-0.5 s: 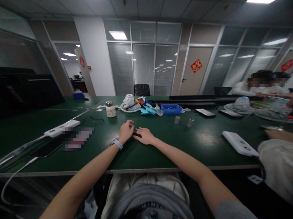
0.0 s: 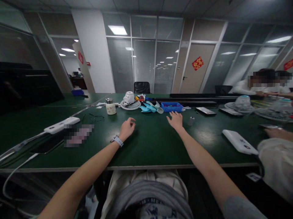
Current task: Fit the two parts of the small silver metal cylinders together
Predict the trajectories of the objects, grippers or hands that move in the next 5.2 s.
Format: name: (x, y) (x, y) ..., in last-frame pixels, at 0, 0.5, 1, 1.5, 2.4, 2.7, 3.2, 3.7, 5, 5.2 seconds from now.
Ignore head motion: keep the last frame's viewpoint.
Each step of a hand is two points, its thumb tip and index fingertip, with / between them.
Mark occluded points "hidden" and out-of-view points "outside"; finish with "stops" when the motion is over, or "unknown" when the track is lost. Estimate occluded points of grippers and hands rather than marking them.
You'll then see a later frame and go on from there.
small silver metal cylinder: (191, 121) (191, 121) (191, 121) (191, 121) (181, 115) (151, 122) (147, 126) (147, 127) (147, 128) (146, 128)
left hand: (134, 124)/(135, 121) (134, 124)/(135, 121) (134, 124)/(135, 121) (134, 124)/(136, 121) (135, 124)/(136, 122) (140, 123)/(139, 121) (145, 126)/(144, 122) (142, 123)/(140, 120) (140, 130)/(138, 125) (140, 130)/(138, 125)
right hand: (167, 117)/(169, 113) (175, 117)/(177, 112) (175, 117)/(177, 113) (179, 116)/(178, 113) (177, 113)/(180, 114) (146, 124)/(149, 122) (143, 130)/(144, 125) (143, 129)/(145, 125) (148, 126)/(147, 125) (145, 128)/(145, 124)

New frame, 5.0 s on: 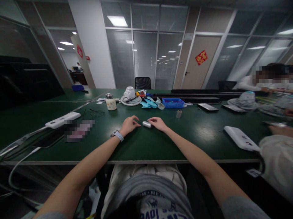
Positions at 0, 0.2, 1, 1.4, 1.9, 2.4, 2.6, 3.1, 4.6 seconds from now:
small silver metal cylinder: (147, 124) (146, 124) (153, 118) (149, 119) (150, 119) (149, 121) (148, 121) (165, 110) (186, 115)
right hand: (149, 121)/(147, 120) (145, 124)/(146, 119) (155, 115)/(149, 116) (151, 115)/(150, 117) (148, 123)/(149, 117) (146, 123)/(149, 119) (146, 120)/(147, 120) (164, 107)/(166, 108) (141, 129)/(140, 124)

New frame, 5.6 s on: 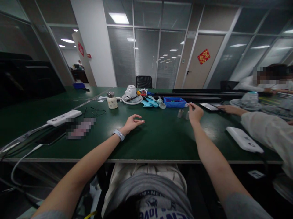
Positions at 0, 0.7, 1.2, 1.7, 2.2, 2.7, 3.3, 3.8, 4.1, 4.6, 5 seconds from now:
small silver metal cylinder: (180, 114) (180, 114) (180, 114) (180, 113) (163, 115) (149, 121) (148, 120) (148, 121) (147, 121) (147, 121) (151, 118)
left hand: (145, 122)/(141, 118) (144, 122)/(141, 119) (145, 122)/(142, 119) (145, 123)/(145, 121) (145, 122)/(144, 120) (146, 121)/(146, 116) (141, 118)/(139, 114) (140, 123)/(140, 117) stops
right hand: (188, 104)/(187, 104) (191, 110)/(191, 110) (189, 110)/(191, 108) (178, 111)/(183, 111) (160, 116)/(164, 115) (143, 124)/(145, 120) (144, 122)/(145, 119) (145, 124)/(146, 119) (145, 124)/(146, 118) (147, 121)/(147, 116) (153, 116)/(152, 113)

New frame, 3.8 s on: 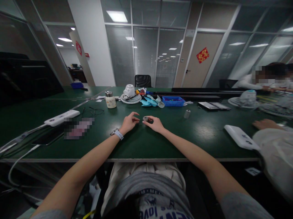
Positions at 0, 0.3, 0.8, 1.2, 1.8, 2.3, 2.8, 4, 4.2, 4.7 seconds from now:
small silver metal cylinder: (146, 120) (146, 120) (146, 121) (150, 117) (149, 118) (147, 118) (150, 114) (177, 113) (181, 113) (181, 113)
left hand: (138, 122)/(139, 116) (137, 123)/(139, 116) (138, 124)/(140, 116) (138, 124)/(140, 117) (139, 124)/(140, 117) (139, 124)/(140, 117) (139, 123)/(141, 117) (140, 124)/(141, 117) (143, 123)/(142, 114) (145, 122)/(146, 114)
right hand: (144, 123)/(144, 118) (144, 123)/(144, 118) (145, 120)/(145, 115) (152, 115)/(151, 112) (149, 116)/(151, 113) (147, 122)/(145, 112) (151, 118)/(150, 110) (175, 110)/(179, 105) (157, 114)/(157, 114) (144, 122)/(144, 119)

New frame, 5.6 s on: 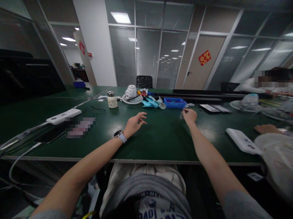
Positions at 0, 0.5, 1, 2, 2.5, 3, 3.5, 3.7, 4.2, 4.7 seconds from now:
small silver metal cylinder: (186, 113) (189, 114) (191, 115) (150, 120) (148, 121) (150, 121) stops
left hand: (145, 122)/(146, 114) (144, 122)/(146, 115) (144, 122)/(146, 116) (145, 120)/(147, 116) (143, 118)/(144, 117) (139, 121)/(139, 118) (140, 122)/(140, 119) (140, 120)/(140, 117) (139, 117)/(139, 115) (139, 117)/(138, 116)
right hand: (184, 111)/(184, 109) (186, 111)/(188, 108) (188, 113)/(195, 109) (145, 123)/(147, 114) (144, 125)/(145, 115) (147, 123)/(149, 114) (147, 123)/(148, 116) (147, 123)/(148, 116) (151, 120)/(152, 114) (148, 121)/(151, 114)

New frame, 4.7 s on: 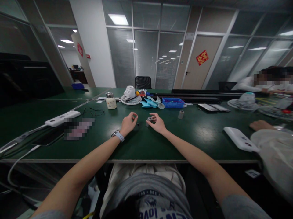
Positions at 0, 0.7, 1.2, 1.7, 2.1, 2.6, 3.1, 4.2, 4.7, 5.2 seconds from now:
small silver metal cylinder: (150, 120) (149, 120) (149, 120) (149, 120) (150, 120) (149, 121) (150, 121) (150, 121) (150, 121) (156, 115)
left hand: (137, 117)/(137, 116) (137, 118)/(137, 117) (137, 118)/(138, 117) (137, 118)/(138, 117) (137, 119)/(138, 119) (138, 121)/(139, 119) (139, 124)/(140, 120) stops
right hand: (147, 121)/(150, 115) (146, 123)/(147, 118) (146, 124)/(149, 119) (146, 125)/(150, 120) (147, 124)/(150, 119) (147, 124)/(150, 119) (147, 124)/(150, 119) (147, 124)/(150, 119) (147, 124)/(150, 119) (153, 117)/(157, 115)

